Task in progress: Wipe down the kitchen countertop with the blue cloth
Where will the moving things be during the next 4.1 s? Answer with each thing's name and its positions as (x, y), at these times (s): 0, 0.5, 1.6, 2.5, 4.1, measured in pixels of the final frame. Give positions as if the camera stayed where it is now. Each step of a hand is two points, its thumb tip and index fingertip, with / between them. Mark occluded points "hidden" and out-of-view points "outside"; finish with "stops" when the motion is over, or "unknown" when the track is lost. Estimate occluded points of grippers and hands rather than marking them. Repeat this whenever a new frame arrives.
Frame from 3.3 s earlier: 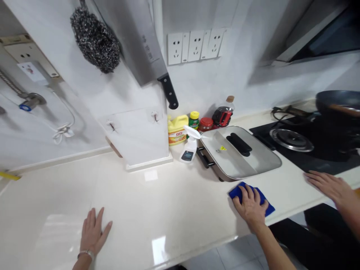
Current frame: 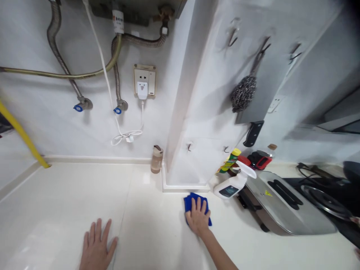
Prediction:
blue cloth: (197, 209) (161, 212) (171, 253) (199, 252) (196, 253)
left hand: (114, 240)/(108, 222) (114, 241)/(108, 224) (114, 241)/(109, 224) (114, 240)/(108, 223) (121, 235)/(113, 219)
right hand: (189, 213)/(193, 200) (152, 221)/(154, 202) (177, 259)/(175, 248) (216, 250)/(218, 241) (200, 268)/(198, 251)

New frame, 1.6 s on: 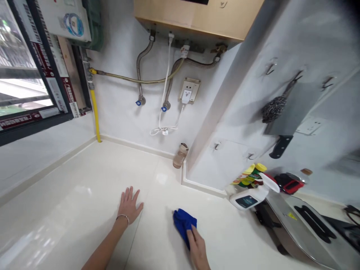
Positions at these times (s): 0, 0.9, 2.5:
blue cloth: (185, 226) (209, 237) (206, 234)
right hand: (190, 230)/(188, 224) (225, 238)/(227, 235) (209, 245)/(208, 233)

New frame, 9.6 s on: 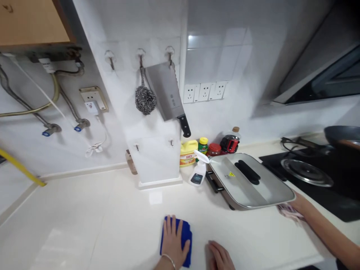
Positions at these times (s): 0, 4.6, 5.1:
blue cloth: (176, 241) (167, 229) (170, 232)
left hand: (188, 241)/(181, 220) outside outside
right hand: (212, 259)/(207, 244) (165, 241)/(164, 222) (167, 242)/(167, 225)

